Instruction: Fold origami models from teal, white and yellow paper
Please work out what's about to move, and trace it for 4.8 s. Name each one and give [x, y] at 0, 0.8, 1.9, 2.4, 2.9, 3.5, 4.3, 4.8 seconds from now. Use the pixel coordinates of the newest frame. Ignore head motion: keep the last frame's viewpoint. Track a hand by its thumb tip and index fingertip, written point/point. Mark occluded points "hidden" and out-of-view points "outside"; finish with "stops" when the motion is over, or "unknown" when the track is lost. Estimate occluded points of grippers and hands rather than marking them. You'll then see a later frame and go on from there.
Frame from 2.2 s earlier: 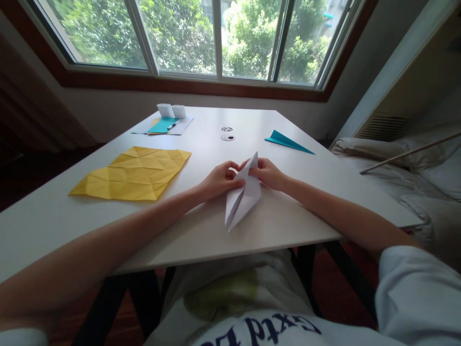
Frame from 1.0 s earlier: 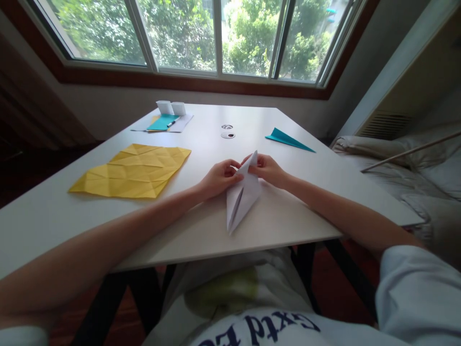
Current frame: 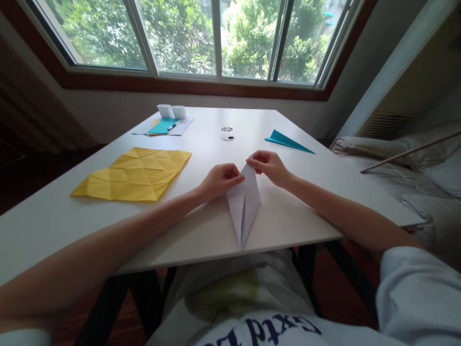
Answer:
white folded origami paper: [243, 197] [245, 201] [241, 194] [240, 188] [239, 187] [237, 181] stops
left hand: [246, 178]/[238, 180] [242, 189]/[251, 187] [237, 199]/[236, 174] [242, 207]/[238, 176] [243, 210]/[235, 175] [232, 189]/[230, 182] [230, 191]/[231, 190] [232, 192]/[232, 194]
right hand: [247, 161]/[253, 165] [249, 171]/[248, 171] [245, 195]/[239, 182] [245, 203]/[237, 178] [245, 198]/[237, 179] [243, 192]/[242, 188] [250, 190]/[244, 185] [247, 193]/[244, 186]

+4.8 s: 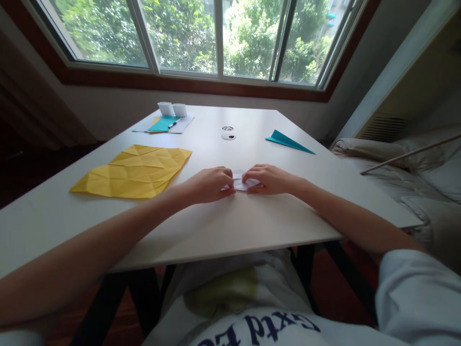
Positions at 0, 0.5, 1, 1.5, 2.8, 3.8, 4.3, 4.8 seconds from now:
white folded origami paper: [239, 182] [240, 180] [239, 180] [241, 183] [240, 182] [239, 189] stops
left hand: [232, 190]/[232, 193] [234, 190]/[234, 190] [234, 186]/[234, 189] [233, 184]/[235, 186] [225, 189]/[233, 195] [234, 183]/[235, 181] [230, 184]/[235, 189] [232, 187]/[236, 188]
right hand: [247, 192]/[244, 185] [247, 188]/[243, 185] [247, 184]/[242, 185] [246, 182]/[242, 182] [252, 184]/[246, 183] [244, 184]/[242, 178] [252, 183]/[245, 187] [249, 185]/[241, 187]

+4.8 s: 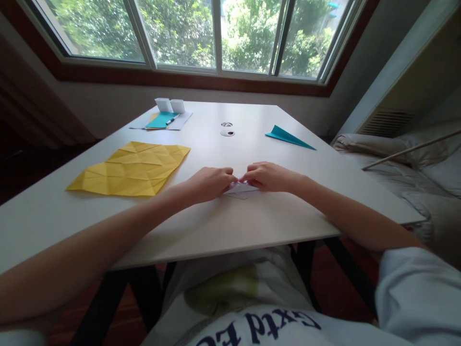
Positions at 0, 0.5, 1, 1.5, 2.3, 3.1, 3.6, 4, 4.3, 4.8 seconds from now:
left hand: [231, 184]/[235, 185] [223, 184]/[219, 190] [234, 185]/[226, 183] [238, 196]/[224, 181] [235, 191]/[227, 181] stops
right hand: [249, 182]/[240, 184] [249, 185]/[255, 185] [246, 187]/[244, 187] [245, 187]/[242, 185] [245, 186]/[241, 183] [246, 185]/[242, 183] [246, 185]/[242, 183] [246, 185]/[242, 183] [245, 186]/[242, 182] [244, 186]/[239, 179]

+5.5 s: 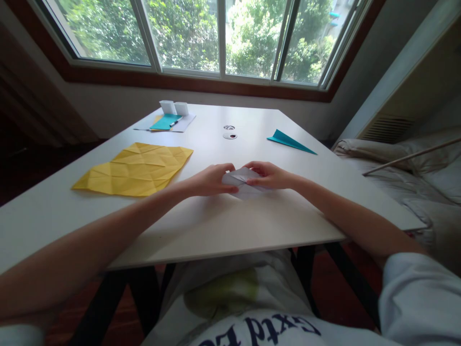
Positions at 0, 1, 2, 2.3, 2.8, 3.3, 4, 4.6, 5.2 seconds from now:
left hand: [237, 190]/[233, 179] [233, 181]/[234, 172] [228, 178]/[233, 177] [225, 181]/[233, 178] [225, 182]/[231, 179] [224, 185]/[231, 180] [233, 192]/[237, 190] [231, 186]/[239, 184] [230, 187]/[242, 192]
right hand: [247, 183]/[241, 175] [252, 175]/[250, 173] [252, 177]/[249, 177] [253, 181]/[247, 181] [253, 183]/[246, 182] [253, 185]/[246, 185] [250, 193]/[244, 190] [247, 184]/[248, 185] [244, 185]/[249, 182]

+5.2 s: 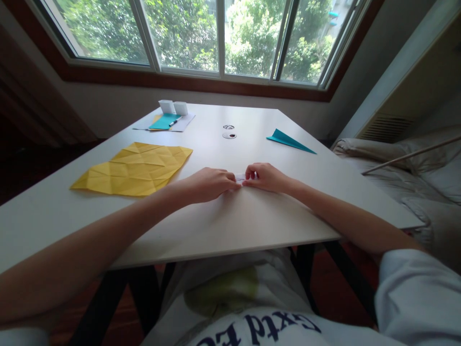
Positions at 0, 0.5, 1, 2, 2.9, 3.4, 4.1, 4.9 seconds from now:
right hand: [243, 184]/[248, 181] [254, 184]/[256, 181] [257, 181]/[246, 177] [249, 190]/[241, 190] [250, 187]/[244, 185] [249, 185]/[244, 183] stops

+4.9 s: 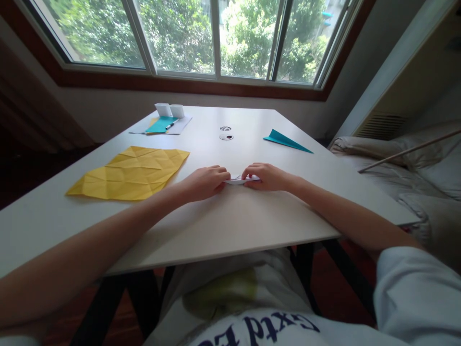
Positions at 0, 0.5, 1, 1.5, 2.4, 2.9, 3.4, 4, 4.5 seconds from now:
left hand: [223, 183]/[227, 185] [227, 181]/[225, 188] [226, 186]/[229, 185] [227, 186]/[228, 188] [225, 184]/[231, 184] [221, 186]/[236, 189] stops
right hand: [248, 184]/[244, 181] [246, 179]/[243, 182] [245, 183]/[244, 184] [240, 191]/[241, 184] [241, 182]/[242, 181] stops

